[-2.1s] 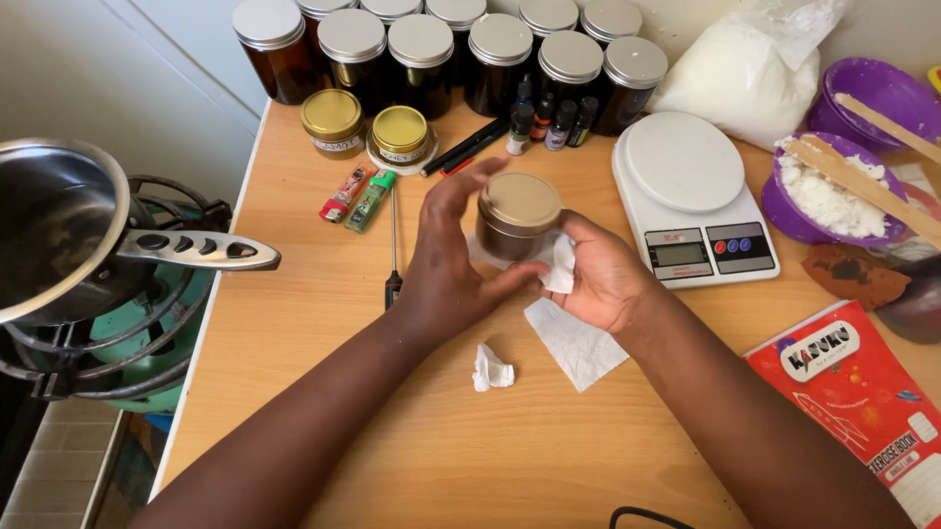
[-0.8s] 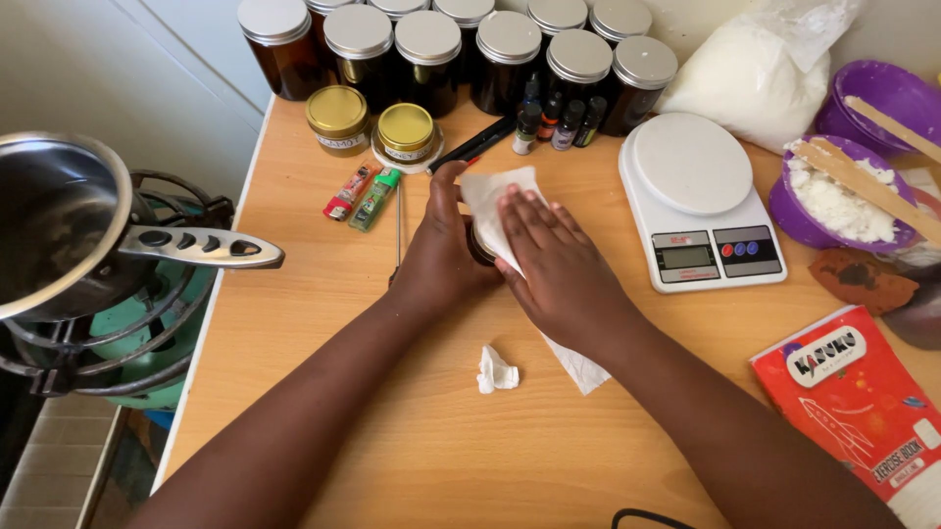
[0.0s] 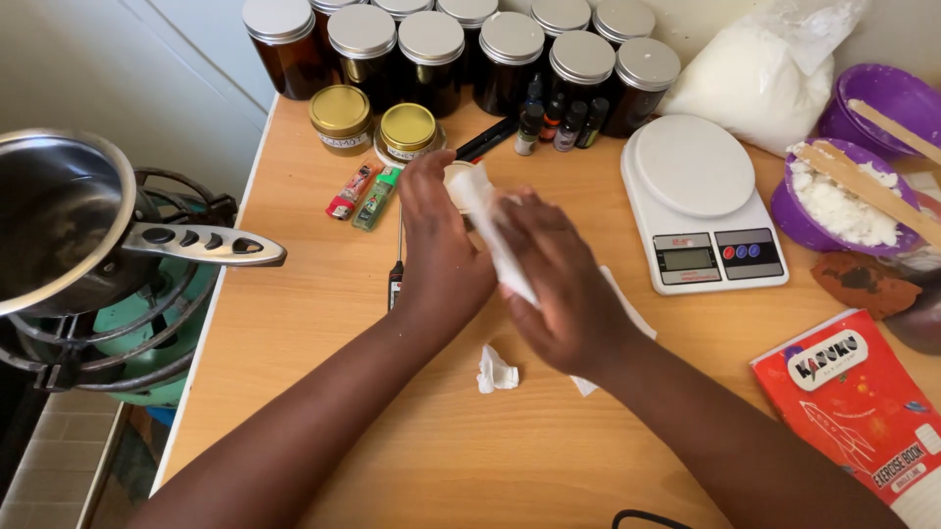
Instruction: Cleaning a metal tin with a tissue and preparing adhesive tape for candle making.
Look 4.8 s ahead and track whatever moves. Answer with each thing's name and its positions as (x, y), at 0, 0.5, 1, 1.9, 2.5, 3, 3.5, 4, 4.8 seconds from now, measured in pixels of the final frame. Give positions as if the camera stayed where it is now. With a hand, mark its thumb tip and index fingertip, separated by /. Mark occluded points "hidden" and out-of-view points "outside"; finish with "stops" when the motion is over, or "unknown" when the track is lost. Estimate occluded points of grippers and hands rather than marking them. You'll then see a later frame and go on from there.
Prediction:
wrinkled white tissue sheet: (493, 231) (592, 209) (611, 260) (602, 390) (588, 343) (561, 400) (445, 445) stops
smooth white tissue sheet: (617, 316) (617, 316) (617, 316) (617, 316) (596, 392) (576, 465) hidden hidden hidden
small crumpled tissue wad: (496, 370) (492, 376) (489, 381) (461, 406) (461, 406) (453, 362) (431, 352) (409, 342) (537, 319)
left hand: (516, 210)/(456, 153) (590, 354)/(610, 245) (476, 385)/(499, 385) (532, 374)/(529, 368) (537, 330)/(536, 305) (442, 368)/(465, 371) (454, 315)/(455, 345) (419, 304)/(386, 229) (427, 301)/(488, 290)
right hand: (504, 282)/(488, 217) (617, 192)/(585, 192) (592, 214)/(568, 223) (621, 327)/(615, 324) (605, 316)/(617, 310) (574, 367)/(584, 359) (685, 242)/(676, 226) (606, 297)/(593, 293) (556, 335)/(529, 327)

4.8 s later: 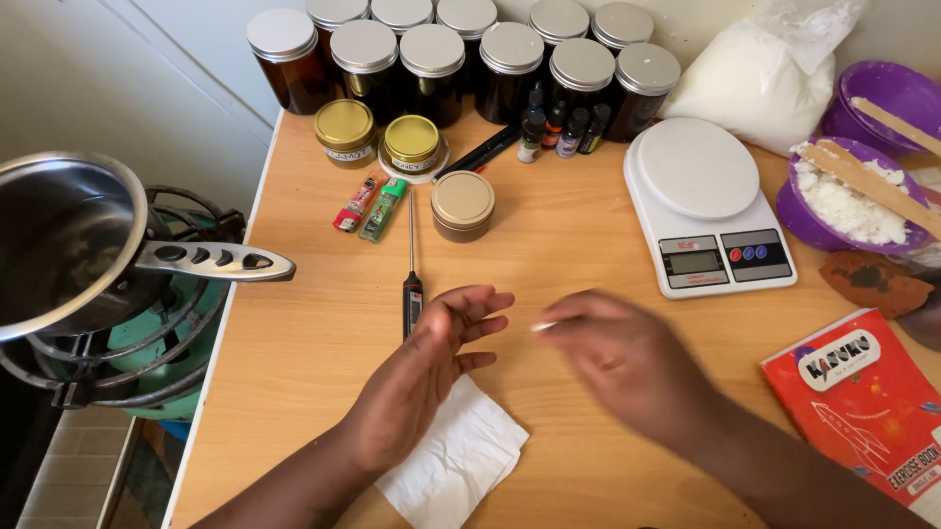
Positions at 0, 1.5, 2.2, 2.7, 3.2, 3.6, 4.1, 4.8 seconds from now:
wrinkled white tissue sheet: (459, 456) (496, 397) (472, 407) (474, 415) stops
black digital probe thermometer: (413, 297) (413, 297) (414, 293) (376, 285) (372, 286) (372, 293) stops
bunch of small dropper bottles: (562, 128) (562, 128) (562, 128) (562, 128) (562, 128) (540, 119) stops
left hand: (434, 311)/(494, 298) (480, 480)/(530, 401) (425, 302)/(390, 321) (379, 298)/(352, 326) (392, 276)/(361, 291) (397, 279)/(370, 298) (405, 285)/(386, 307) (403, 283)/(389, 305)
right hand: (564, 342)/(536, 334) (815, 176)/(804, 183) outside/(425, 420) (486, 454)/(434, 371) (551, 127)/(593, 64) (519, 121)/(574, 76) (523, 124)/(567, 81) (518, 120)/(575, 77)

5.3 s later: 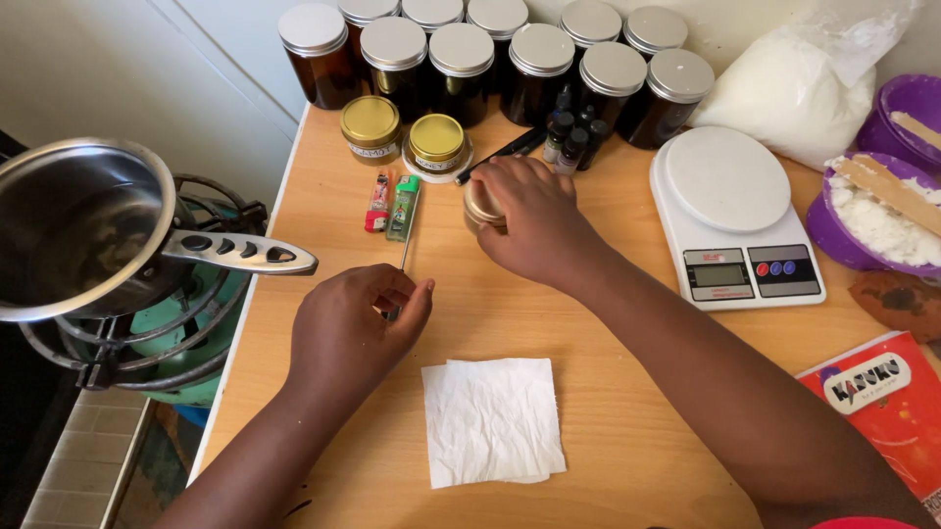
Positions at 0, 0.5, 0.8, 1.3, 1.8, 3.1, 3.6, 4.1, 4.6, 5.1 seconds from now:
bronze metal tin with lid: (482, 206) (484, 207) (483, 209) (581, 215) (615, 222) stops
black digital probe thermometer: (393, 304) (393, 304) (393, 305) (395, 302) (398, 275) (393, 299) stops
roll of white adhesive tape: (437, 169) (437, 169) (437, 169) (437, 169) (432, 164) (467, 206) (530, 269) (537, 250) (531, 247) (541, 258)
left hand: (428, 285)/(412, 297) (429, 285)/(412, 297) (427, 284)/(414, 296) (426, 285)/(414, 300) (444, 299)/(428, 308) (426, 294)/(406, 224) (506, 313)/(510, 300) (528, 307)/(524, 273) (522, 299)/(526, 280) (524, 305)/(530, 293)
right hand: (480, 232)/(476, 176) (461, 215)/(472, 160) (464, 228)/(471, 165) (562, 233)/(567, 190) (430, 179)/(469, 87) (457, 254)/(493, 174) (553, 287)/(568, 247) (521, 300)/(525, 286) (530, 295)/(528, 284) (551, 279)/(544, 289)

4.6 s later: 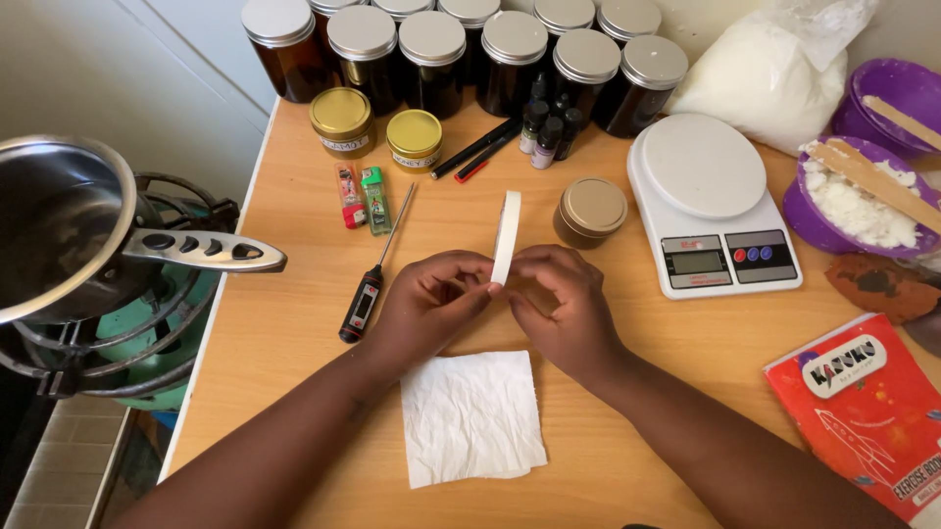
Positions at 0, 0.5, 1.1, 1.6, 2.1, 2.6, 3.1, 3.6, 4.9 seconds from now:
roll of white adhesive tape: (506, 240) (516, 251) (511, 246) (506, 253) (502, 252) (508, 248) (500, 248) (473, 255) (481, 254)
left hand: (499, 293)/(503, 274) (502, 299)/(507, 287) (498, 294)/(495, 270) (507, 291)/(503, 279) (502, 287)/(503, 278) (504, 297)/(504, 273) (516, 316)/(501, 285) (513, 316)/(503, 285) (504, 304)/(511, 288)
right hand: (508, 289)/(505, 277) (527, 272)/(521, 283) (492, 298)/(505, 296) (493, 300)/(505, 306) (493, 301)/(506, 305) (500, 295)/(511, 297) (505, 287)/(500, 276) (507, 295)/(509, 286) (521, 277)/(523, 265)

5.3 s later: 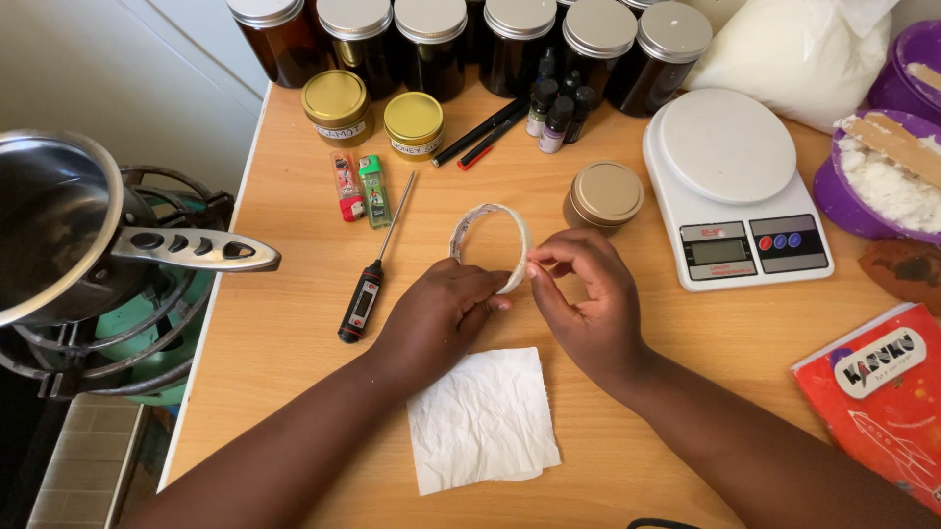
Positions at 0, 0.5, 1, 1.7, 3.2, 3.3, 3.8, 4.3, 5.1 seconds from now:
roll of white adhesive tape: (490, 248) (490, 255) (496, 257) stops
left hand: (507, 300)/(517, 283) (512, 294)/(511, 283) (499, 282)/(507, 290) (494, 281)/(495, 296) (512, 290)/(505, 294) stops
right hand: (530, 265)/(533, 254) (524, 273)/(521, 266) (536, 270)/(537, 264) (528, 292)/(512, 277) (537, 281)/(529, 284) (542, 279)/(530, 284) (540, 279)/(530, 282) (535, 281)/(528, 284) (544, 277)/(531, 285)

